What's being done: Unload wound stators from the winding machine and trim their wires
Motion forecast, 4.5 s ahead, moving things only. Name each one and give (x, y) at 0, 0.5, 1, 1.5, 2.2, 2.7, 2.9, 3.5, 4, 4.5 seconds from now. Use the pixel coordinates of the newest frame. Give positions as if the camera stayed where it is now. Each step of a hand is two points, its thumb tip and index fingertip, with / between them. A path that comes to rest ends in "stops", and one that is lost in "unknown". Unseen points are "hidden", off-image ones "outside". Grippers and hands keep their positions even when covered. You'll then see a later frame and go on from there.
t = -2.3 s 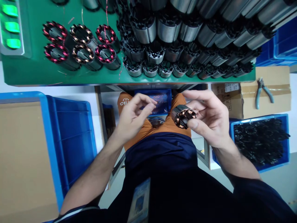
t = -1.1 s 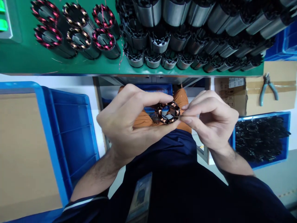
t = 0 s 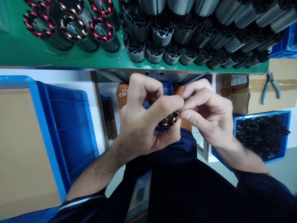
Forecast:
copper-wound stator: (168, 120) (179, 124) (185, 117) (180, 121) (183, 120) (178, 120) (180, 120) (178, 120) (136, 100) (16, 42)
left hand: (182, 114)/(183, 107) (183, 124)/(185, 115) (187, 125)/(196, 126) (186, 126)/(195, 120) (212, 134)/(215, 116) (185, 125)/(191, 116) (186, 121)/(192, 119) (184, 125)/(196, 118) (138, 103)/(133, 102) outside
right hand: (177, 119)/(179, 112) (186, 123)/(190, 123) (200, 127)/(191, 131) (209, 139)/(223, 125) (226, 119)/(223, 121) (202, 108)/(222, 111) (227, 130)/(215, 118) (214, 131)/(213, 122) unknown

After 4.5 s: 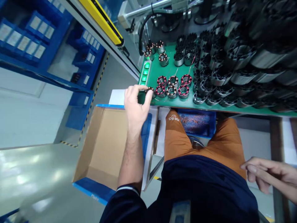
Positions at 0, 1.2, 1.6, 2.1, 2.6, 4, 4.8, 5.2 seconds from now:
copper-wound stator: (146, 95) (155, 95) stops
copper-wound stator: (163, 59) (251, 144) (241, 136) (234, 136) (233, 139) (231, 149) (224, 151) (219, 146)
left hand: (150, 90)/(149, 91) (259, 160)/(278, 151) (237, 146)/(244, 148) (233, 143)/(227, 128) (241, 146)/(223, 136) (240, 148)/(227, 144) (236, 163)/(247, 141) unknown

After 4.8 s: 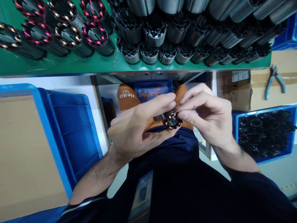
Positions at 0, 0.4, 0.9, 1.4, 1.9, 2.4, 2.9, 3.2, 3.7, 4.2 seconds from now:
copper-wound stator: (171, 118) (166, 115) (164, 109) (164, 111) (164, 115) (174, 118) (178, 133) (185, 123) (183, 120) (180, 125)
right hand: (176, 121)/(180, 111) (178, 124)/(179, 106) (180, 119)/(187, 116) (169, 119)/(168, 98) (176, 115)/(172, 110) (182, 123)/(189, 122) (190, 143)/(202, 136) (196, 137)/(194, 136) (211, 137)/(211, 127) (208, 129)/(225, 128)

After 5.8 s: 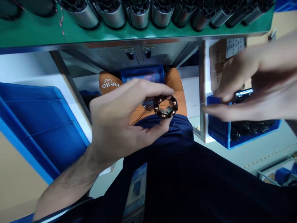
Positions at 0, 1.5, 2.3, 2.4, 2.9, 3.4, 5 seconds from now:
copper-wound stator: (165, 106) (134, 100) (105, 116) (99, 118) (86, 96) (96, 81) outside
teal-handled wire cutters: hidden hidden (152, 113) (150, 114) (147, 97) (149, 97) hidden
left hand: (172, 116)/(179, 102) (156, 105)/(146, 99) (125, 111)/(108, 108) (120, 102)/(103, 98) (81, 92)/(96, 100) (82, 66)/(113, 89) outside

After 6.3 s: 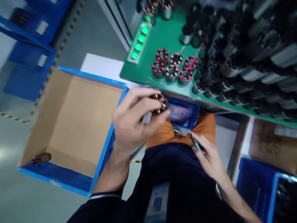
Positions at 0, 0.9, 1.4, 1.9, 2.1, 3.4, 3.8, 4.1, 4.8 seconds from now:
copper-wound stator: (159, 103) (184, 131) (185, 121) (194, 123) (193, 122) (35, 163) (42, 162) stops
red-wound stator: (158, 69) (158, 69) (158, 69) (158, 69) (158, 69) (158, 69) (158, 69) (157, 67) (191, 130)
teal-handled wire cutters: (196, 143) (202, 140) (199, 135) (202, 136) (203, 136) (182, 126) (185, 129) (190, 136) (209, 142)
left hand: (169, 108)/(163, 107) (199, 140)/(189, 133) (191, 125)/(183, 124) (200, 126)/(193, 125) (202, 127)/(193, 126) (59, 149)/(35, 148) (165, 80)/(157, 69) (167, 78)/(156, 72) (206, 142)/(202, 137)
right hand: (192, 146)/(187, 132) (198, 146)/(190, 129) (196, 138)/(194, 120) (196, 135)/(197, 120) (195, 135)/(198, 121) (180, 133)/(179, 121) (184, 137)/(180, 122) (190, 143)/(186, 128) (203, 150)/(197, 126)

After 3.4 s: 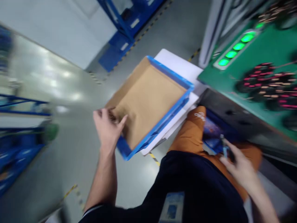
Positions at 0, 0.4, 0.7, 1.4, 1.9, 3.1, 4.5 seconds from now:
red-wound stator: (247, 84) (247, 84) (261, 84) (274, 167) (256, 165) (277, 165) (118, 120)
teal-handled wire cutters: (226, 149) (234, 155) (236, 165) (286, 193) (282, 194) (286, 187) (237, 157)
left hand: (127, 115)/(117, 107) (252, 98)/(252, 86) (265, 98)/(255, 89) outside (282, 189)/(286, 184) outside/(292, 171) (196, 93)/(193, 77)
right hand: (221, 155)/(222, 142) (230, 162)/(229, 144) (232, 172)/(232, 153) (268, 197)/(274, 165) (268, 198)/(264, 167) (266, 177)/(286, 163) (232, 160)/(233, 145)

